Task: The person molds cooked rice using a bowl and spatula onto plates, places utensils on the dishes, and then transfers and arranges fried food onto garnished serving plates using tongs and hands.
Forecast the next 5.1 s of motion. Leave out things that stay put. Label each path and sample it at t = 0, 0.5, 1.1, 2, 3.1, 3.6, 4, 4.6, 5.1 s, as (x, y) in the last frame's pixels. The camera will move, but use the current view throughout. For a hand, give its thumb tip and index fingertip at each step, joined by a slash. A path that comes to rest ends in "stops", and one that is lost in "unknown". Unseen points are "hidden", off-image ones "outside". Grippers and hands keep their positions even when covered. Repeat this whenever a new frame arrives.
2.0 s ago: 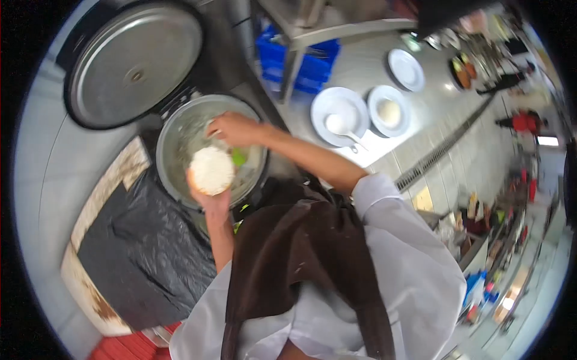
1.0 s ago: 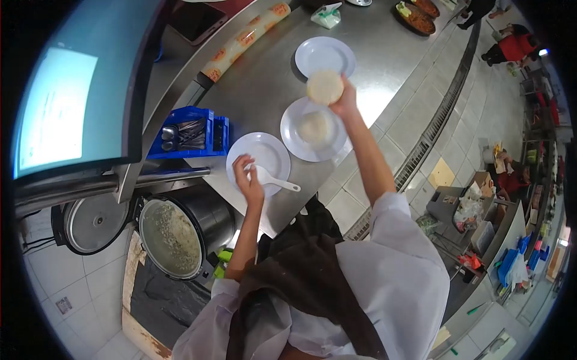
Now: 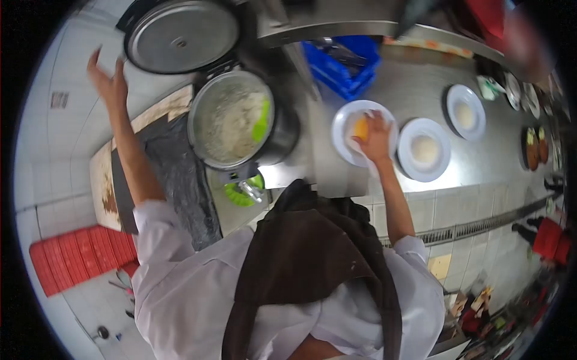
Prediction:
green rice paddle: (261, 121) (252, 129) (267, 135) (336, 152) (387, 137) stops
rice cooker lid: (180, 38) (178, 50) (182, 63) (218, 111) (224, 117) stops
metal spoon: hidden hidden hidden hidden hidden hidden (448, 112) (443, 155) (443, 157)
metal spoon: hidden hidden hidden hidden hidden hidden (448, 112) (443, 155) (480, 116)
left hand: (121, 54)/(100, 48) (126, 34)/(113, 25) (133, 100)/(116, 84) (204, 173)/(190, 166) (235, 187)/(214, 172) (262, 161)/(230, 163) (376, 147)/(380, 140) (409, 169)/(409, 163) (390, 144)/(389, 136)
right hand: (356, 135)/(366, 115) (245, 118)/(242, 117) (258, 122)/(257, 121) (344, 178)/(346, 164) (328, 44)/(329, 44) (327, 34)/(325, 28) (449, 125)/(451, 124) (442, 165)/(444, 162) (482, 120)/(481, 121)

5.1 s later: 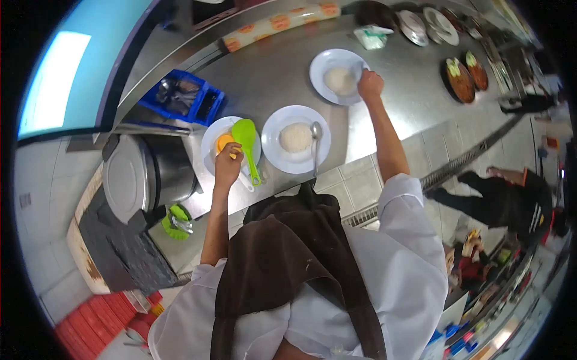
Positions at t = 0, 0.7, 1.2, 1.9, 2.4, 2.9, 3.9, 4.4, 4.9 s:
metal fork: hidden hidden hidden (255, 136) (316, 143) (316, 142) (322, 152) hidden hidden
metal fork: hidden hidden hidden (253, 135) (295, 150) (307, 128) (368, 77) hidden hidden
left hand: (241, 154)/(239, 147) (201, 126)/(206, 122) (219, 225)/(220, 221) (259, 148)/(261, 147) (300, 160)/(300, 162) (314, 143)/(316, 139) (316, 83)/(307, 72) (401, 58)/(402, 47) (528, 117)/(530, 118)
right hand: (365, 75)/(366, 77) (216, 117)/(211, 112) (182, 106)/(180, 92) (265, 151)/(266, 149) (320, 162)/(325, 161) (316, 150)/(315, 153) (378, 95)/(381, 90) (471, 103)/(470, 102) unknown

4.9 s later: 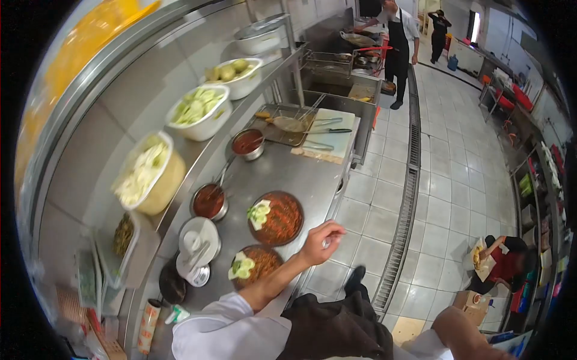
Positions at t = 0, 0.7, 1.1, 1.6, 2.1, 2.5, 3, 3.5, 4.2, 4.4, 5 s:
long-handled metal spatula: hidden (369, 74) (369, 74) (369, 74) (369, 74) (369, 74) (367, 74) (368, 72) (353, 41) (352, 41) (347, 45)
left hand: (337, 237)/(341, 232) (386, 114)/(387, 110) (411, 70)/(412, 67) (428, 58)/(428, 57) (412, 53)/(412, 52) (400, 45)/(400, 44) (394, 19)/(395, 21) (392, 9)/(394, 11) (395, 11)/(395, 12) (394, 12)/(394, 13) (380, 34)/(380, 35)
right hand: outside (493, 76)/(493, 71) (457, 42)/(457, 41) (458, 29)/(457, 30) (441, 20)/(441, 21) (426, 13)/(424, 11) (379, 71)/(376, 70) (376, 70)/(378, 71) (353, 36)/(352, 37) (349, 35)/(350, 37) (345, 40)/(346, 41)

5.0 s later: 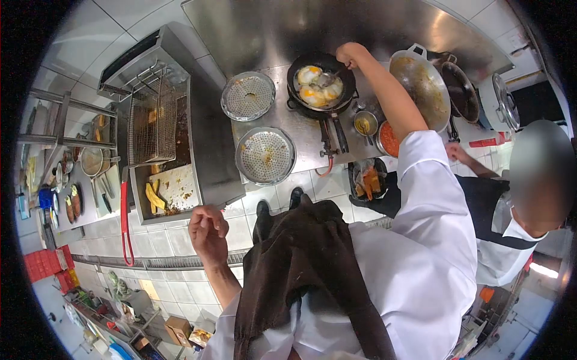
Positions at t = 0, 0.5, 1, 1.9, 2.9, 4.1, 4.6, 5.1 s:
long-handled metal spatula: (334, 74) (335, 78) (332, 79) (323, 62) (315, 68) (344, 66) (343, 62) (345, 61)
fried egg: (308, 75) (308, 75) (308, 75) (293, 73) (311, 78) (311, 78) (319, 74) (317, 76)
left hand: (203, 218)/(211, 215) (196, 209)/(205, 207) (192, 208)/(199, 205) (188, 213)/(194, 207) (211, 193)/(217, 190) (227, 186)/(233, 183) (262, 172)/(264, 169) (295, 163)/(297, 162)
right hand: (344, 62)/(348, 65) (348, 73)/(350, 76) (352, 75)/(356, 80) (342, 53)/(343, 58) (339, 67)/(339, 65) (373, 72)/(373, 72) (368, 51)/(367, 52) (357, 42)/(351, 43)

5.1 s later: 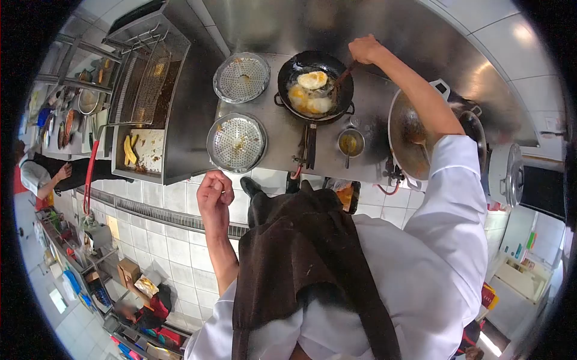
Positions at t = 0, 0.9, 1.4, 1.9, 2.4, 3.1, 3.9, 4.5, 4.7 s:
long-handled metal spatula: (346, 73) (345, 94) (336, 99) (327, 96) (340, 72) (315, 76) (306, 88) (233, 99) (209, 110)
fried egg: (319, 104) (319, 104) (322, 103) (325, 101) stops
left hand: (218, 180)/(223, 177) (236, 166)/(242, 165) (236, 174)/(242, 171) (223, 182)/(228, 178) (215, 189)/(217, 185) (210, 191)/(216, 187) (184, 202)/(189, 199) (122, 251)/(124, 248) (92, 266)/(95, 259)
right hand: (365, 56)/(360, 55) (385, 98)/(385, 96) (361, 98)/(361, 97) (342, 91)/(343, 91) (350, 67)/(352, 67) (338, 58)/(337, 56) (323, 126)/(325, 116) (238, 121)/(243, 116) (216, 126)/(225, 118)

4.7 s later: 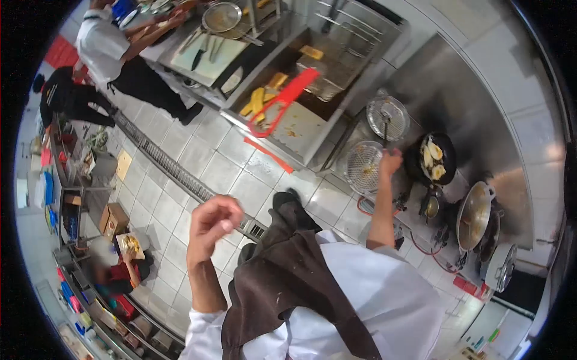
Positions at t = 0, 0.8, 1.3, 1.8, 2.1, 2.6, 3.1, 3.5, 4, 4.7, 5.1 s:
metal tongs: (216, 48) (216, 48) (216, 48) (216, 48) (215, 49) (230, 81) (248, 104) (254, 103) (258, 99) (238, 83) (240, 71)
long yellow fried food slice: (258, 103) (258, 103) (258, 103) (258, 103) (258, 103) (258, 103) (258, 103) (261, 102) (263, 101) (251, 85) (248, 78)
left hand: (232, 225)/(241, 214) (45, 116)/(49, 115) (39, 102)/(40, 102) (66, 52)/(67, 54) (84, 28)/(85, 31) (150, 19)/(150, 20) (164, 11)/(167, 12) stops

